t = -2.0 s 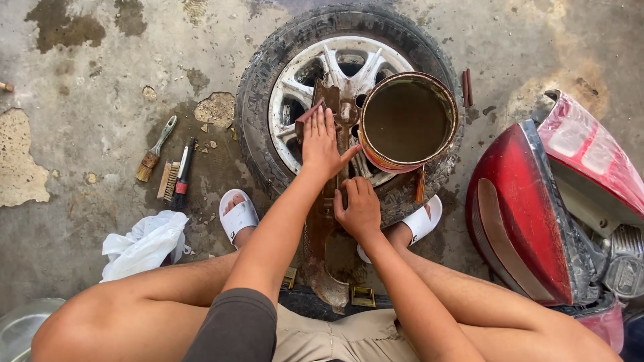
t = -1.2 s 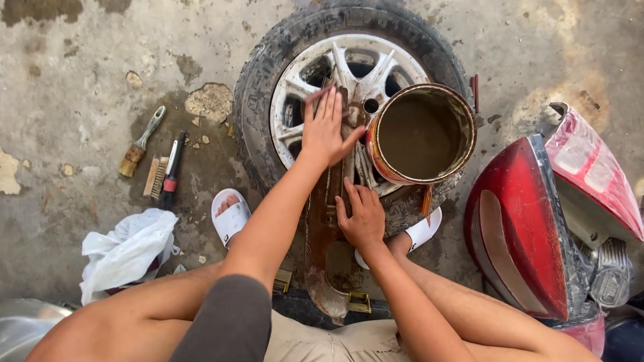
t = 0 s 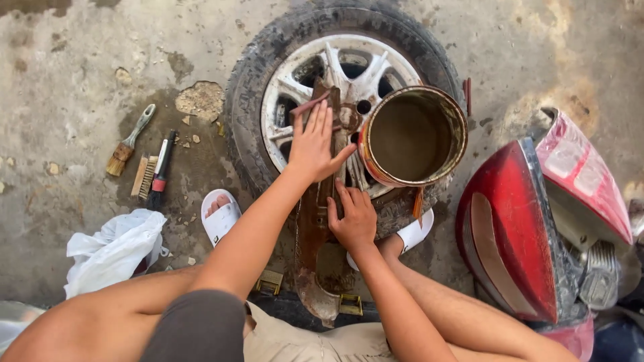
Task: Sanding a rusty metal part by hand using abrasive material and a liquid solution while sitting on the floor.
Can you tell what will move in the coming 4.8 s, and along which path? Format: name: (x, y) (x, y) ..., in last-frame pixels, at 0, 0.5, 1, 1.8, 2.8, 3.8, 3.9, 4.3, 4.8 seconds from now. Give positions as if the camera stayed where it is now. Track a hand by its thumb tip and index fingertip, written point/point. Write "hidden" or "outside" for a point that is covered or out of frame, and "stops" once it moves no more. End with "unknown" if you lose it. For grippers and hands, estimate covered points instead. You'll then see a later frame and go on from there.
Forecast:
reddish folded sandpaper: (311, 106) (314, 96) (313, 92) (307, 123) (309, 108) (313, 90) (310, 108) (313, 82) (311, 88)
left hand: (356, 143)/(331, 106) (353, 129)/(329, 94) (354, 126)/(331, 92) (348, 157)/(327, 122) (352, 144)/(326, 108) (358, 126)/(332, 92) (353, 146)/(329, 111) (351, 110)/(333, 81) (352, 124)/(332, 92)

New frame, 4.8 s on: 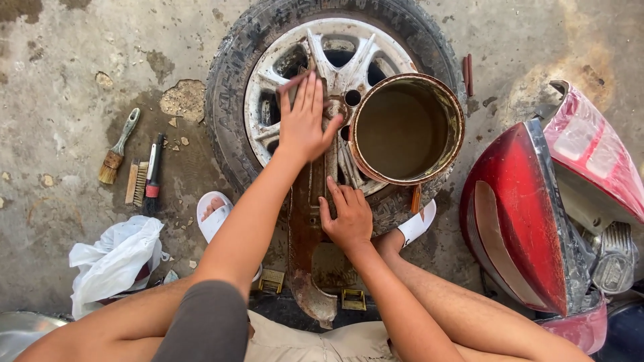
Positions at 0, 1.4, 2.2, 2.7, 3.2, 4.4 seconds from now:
long rusty metal chain guard: (311, 197) (312, 202) (309, 201) (312, 203) (309, 210) (304, 209)
reddish folded sandpaper: (296, 83) (298, 94) (294, 112) (297, 107) (295, 113) (307, 97)
left hand: (342, 119)/(319, 86) (337, 127)/(319, 93) (341, 144)/(316, 109) (346, 134)/(318, 102) (345, 145)/(317, 110) (348, 132)/(330, 97)
right hand: (321, 198)/(327, 177) (323, 199)/(329, 179) (321, 199)/(327, 178) (324, 200)/(328, 180) (321, 200)/(326, 184) (318, 202)/(321, 191)

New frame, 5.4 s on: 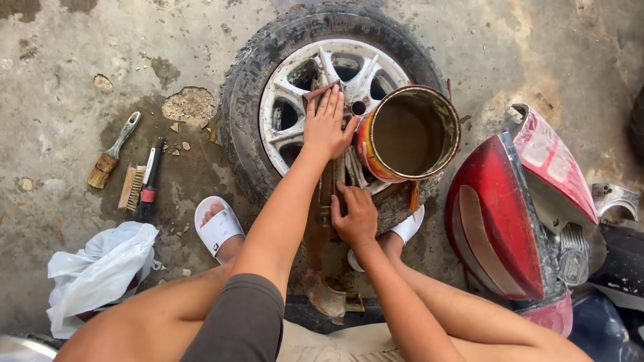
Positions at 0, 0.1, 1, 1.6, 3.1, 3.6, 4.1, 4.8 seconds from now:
reddish folded sandpaper: (321, 94) (323, 91) (313, 114) (309, 118) (301, 141) (305, 90) (304, 148) (306, 180)
left hand: (359, 121)/(340, 96) (360, 120)/(340, 95) (350, 141)/(331, 110) (350, 149)/(328, 117) (346, 176)/(321, 140) (355, 124)/(324, 93) (347, 183)/(322, 149) (321, 200)/(323, 182)

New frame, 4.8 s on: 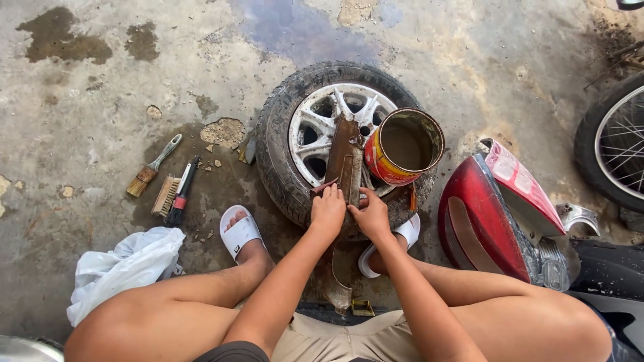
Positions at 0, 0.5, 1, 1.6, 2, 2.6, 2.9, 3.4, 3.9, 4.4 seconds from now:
long rusty metal chain guard: (341, 201) (335, 212) (333, 213) (336, 209) (339, 205) (341, 200) (346, 198) (345, 194) (342, 197) (341, 201)
reddish folded sandpaper: (325, 188) (334, 185) (332, 175) (332, 171) (336, 145) (335, 133) (342, 114) (346, 112) (338, 122) (335, 164)
left hand: (338, 204)/(339, 190) (341, 200)/(349, 187) (341, 203)/(352, 174) (362, 189)/(338, 166) (370, 167)/(343, 142) (367, 146)/(341, 130) (368, 123)/(344, 110) (362, 120)/(347, 105) (366, 136)/(344, 118) (346, 175)/(338, 160)
right hand: (350, 206)/(360, 189) (350, 209)/(353, 192) (352, 210)/(355, 194) (341, 210)/(351, 198) (338, 203)/(352, 194) (338, 206)/(354, 187) (339, 209)/(353, 187) (342, 205)/(357, 184) (339, 202)/(353, 184) (342, 203)/(354, 188)

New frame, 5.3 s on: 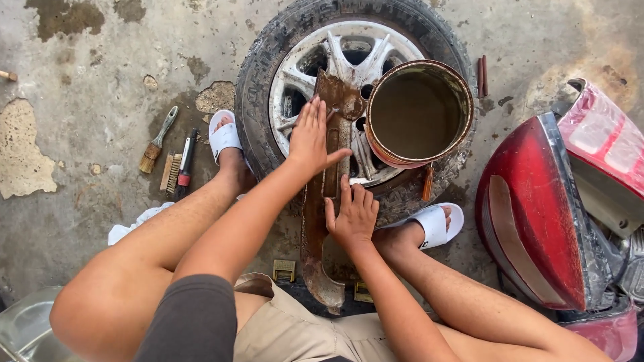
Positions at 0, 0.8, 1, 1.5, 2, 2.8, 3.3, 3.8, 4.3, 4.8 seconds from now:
long rusty metal chain guard: (323, 191) (318, 194) (319, 196) (335, 210) (339, 199) (340, 198) (336, 194) stops
reddish folded sandpaper: (317, 114) (299, 101) (302, 92) (303, 125) (307, 109) (305, 114) (314, 81) (313, 126) (318, 102) (316, 114)
left hand: (354, 154)/(322, 104) (350, 131)/(311, 95) (345, 125)/(313, 87) (329, 142)/(312, 115) (322, 136)/(315, 104) (338, 133)/(323, 106) (357, 102)/(333, 73) (354, 158)/(330, 120) (359, 119)/(332, 92) (356, 148)/(329, 110)
right hand: (326, 198)/(344, 177) (323, 202)/(340, 179) (325, 203)/(341, 180) (336, 189)/(340, 184) (344, 185)/(350, 165) (344, 182)/(360, 159) (341, 186)/(362, 163) (343, 183)/(365, 163) stops

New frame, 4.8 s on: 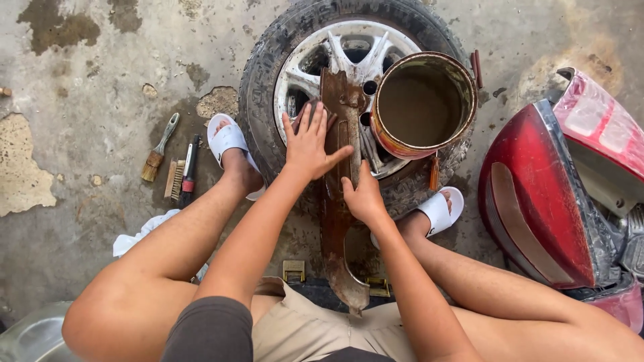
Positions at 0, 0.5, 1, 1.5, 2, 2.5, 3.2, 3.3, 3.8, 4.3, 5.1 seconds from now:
reddish folded sandpaper: (312, 116) (316, 98) (315, 106) (309, 183) (314, 141) (319, 74) (313, 165) (312, 174) (312, 107) (312, 102) (310, 122)
left hand: (354, 146)/(325, 112) (352, 111)/(330, 90) (355, 130)/(330, 100) (343, 212)/(327, 180) (354, 169)/(329, 139) (360, 99)/(333, 69) (343, 186)/(327, 158) (341, 198)/(327, 169) (342, 119)/(326, 98) (344, 119)/(326, 91) (344, 144)/(324, 116)

